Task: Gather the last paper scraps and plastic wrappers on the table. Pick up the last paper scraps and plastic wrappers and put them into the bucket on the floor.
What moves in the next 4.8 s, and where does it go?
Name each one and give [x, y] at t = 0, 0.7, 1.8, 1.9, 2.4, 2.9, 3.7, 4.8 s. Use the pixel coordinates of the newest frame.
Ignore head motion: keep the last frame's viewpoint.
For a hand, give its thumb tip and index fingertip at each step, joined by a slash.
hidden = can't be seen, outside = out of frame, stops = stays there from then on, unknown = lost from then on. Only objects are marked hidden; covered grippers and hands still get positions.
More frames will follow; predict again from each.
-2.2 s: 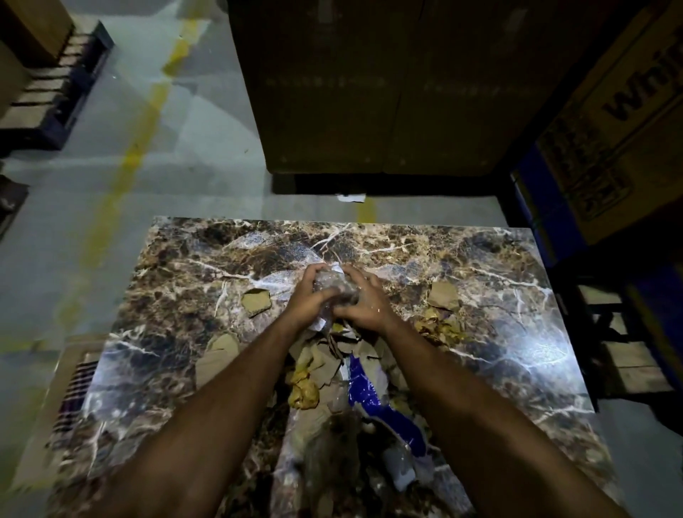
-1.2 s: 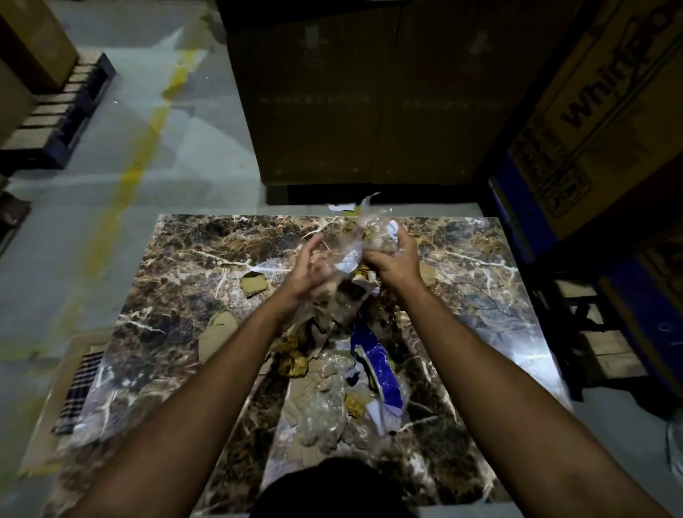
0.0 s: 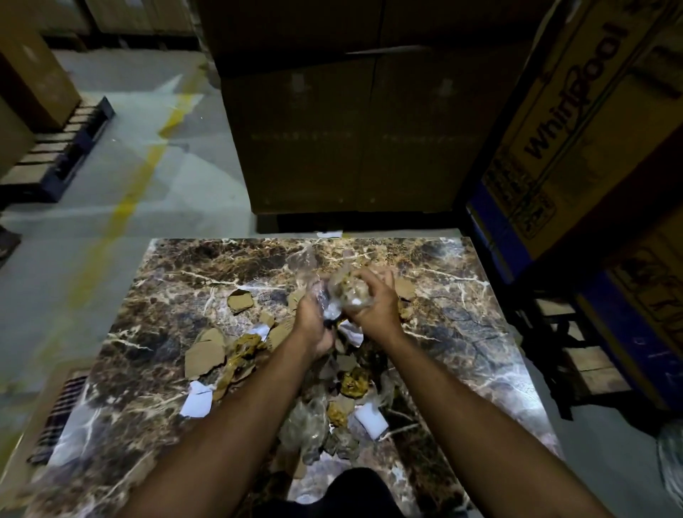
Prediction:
bunch of clear plastic wrappers: [341, 288] [331, 287] [333, 287] [330, 290] [175, 379] outside outside outside
left hand: [321, 279]/[346, 284] [341, 287]/[323, 274] [327, 284]/[329, 269] [323, 287]/[326, 272] [146, 396]/[132, 377] outside outside outside
right hand: [337, 303]/[346, 275] [332, 314]/[343, 265] [323, 306]/[326, 278] [317, 310]/[320, 281] [149, 428]/[138, 391] outside outside outside

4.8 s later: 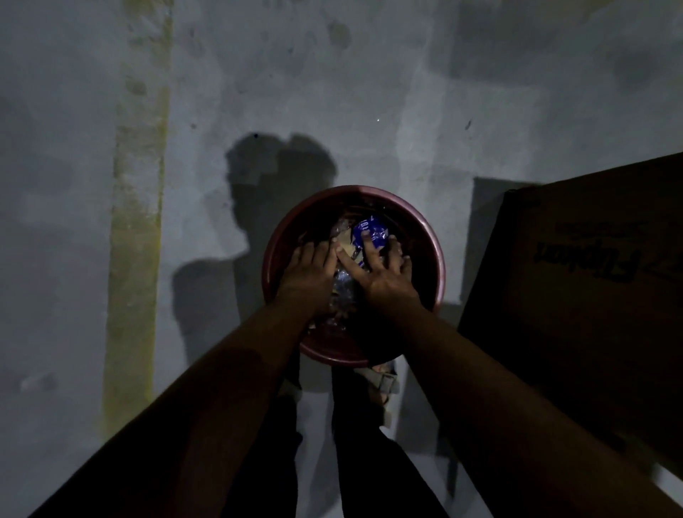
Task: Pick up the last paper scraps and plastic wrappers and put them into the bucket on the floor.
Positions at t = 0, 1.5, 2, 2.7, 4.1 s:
bunch of clear plastic wrappers: [346, 272] [347, 234] stops

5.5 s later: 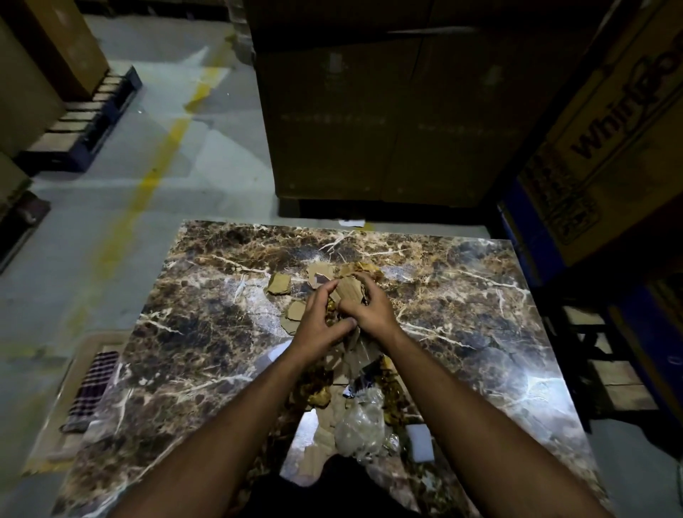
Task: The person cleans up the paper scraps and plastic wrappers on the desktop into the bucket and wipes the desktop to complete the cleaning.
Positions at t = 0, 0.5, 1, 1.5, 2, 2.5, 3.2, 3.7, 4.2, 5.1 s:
bunch of cardboard and tape scraps: [346, 299] [361, 301] [367, 308] [279, 345] outside outside outside outside outside outside
left hand: [357, 318]/[339, 281] [375, 354]/[364, 270] [386, 348]/[366, 283] [310, 376]/[265, 328] outside outside outside outside outside outside
right hand: [337, 304]/[348, 274] [350, 300]/[370, 269] [362, 315]/[365, 280] [272, 363]/[261, 321] outside outside outside outside outside outside

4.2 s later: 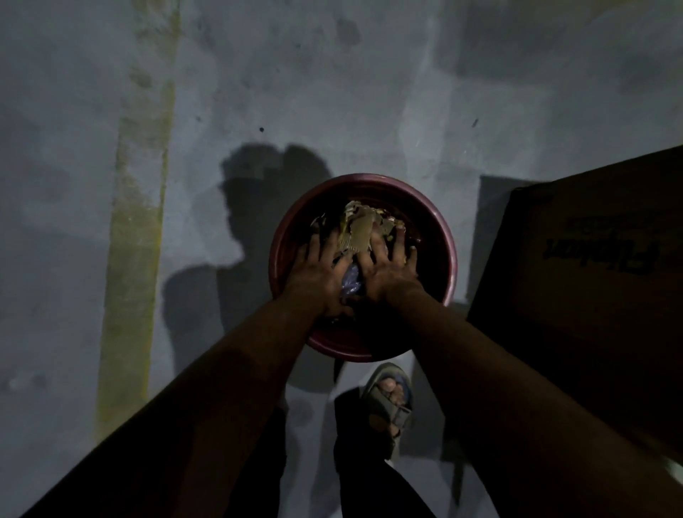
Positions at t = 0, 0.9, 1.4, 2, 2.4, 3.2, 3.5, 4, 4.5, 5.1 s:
bunch of cardboard and tape scraps: [361, 235] [453, 351] [453, 351] hidden hidden hidden hidden hidden hidden hidden

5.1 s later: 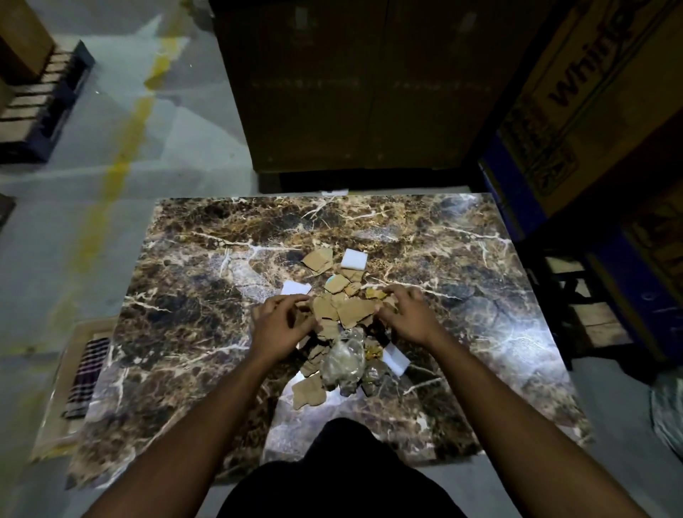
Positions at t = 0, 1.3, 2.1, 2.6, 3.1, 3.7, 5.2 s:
bunch of torn cardboard pieces: [341, 312] [339, 319] [329, 314] [338, 299] [345, 267] [405, 278] [477, 347]
crumpled translucent plastic bag: [344, 361] [344, 361] [344, 361] [344, 361] [344, 361] [370, 325] [418, 339]
left hand: [318, 318]/[310, 300] [337, 306]/[344, 300] [321, 317]/[323, 311] [331, 301]/[336, 291] [332, 262]/[331, 248] [374, 376]/[361, 304] [419, 327]/[424, 309]
right hand: [375, 309]/[384, 291] [335, 307]/[338, 297] [331, 303]/[347, 289] [326, 305]/[339, 293] [346, 264]/[365, 243] [406, 273]/[427, 264] [486, 345]/[491, 337]

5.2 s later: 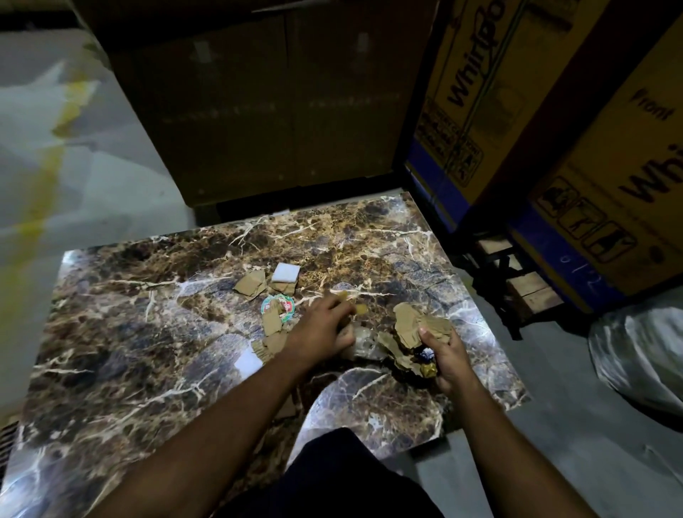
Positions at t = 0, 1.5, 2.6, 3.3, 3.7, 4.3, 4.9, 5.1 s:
bunch of torn cardboard pieces: [416, 336] [331, 333] [334, 313] [287, 305] [288, 290] [166, 368] outside outside
crumpled translucent plastic bag: [357, 342] [286, 358] [250, 320] [249, 305] [260, 304] [111, 407] outside outside
left hand: [352, 330]/[355, 311] [292, 407]/[289, 337] [277, 342]/[252, 309] [283, 320]/[261, 315] [291, 308]/[282, 314] [172, 382]/[169, 367] outside outside
right hand: [419, 333]/[424, 324] [328, 327]/[347, 307] [335, 311]/[355, 294] [278, 320]/[274, 302] [280, 295]/[284, 264] [145, 373]/[136, 348] outside outside

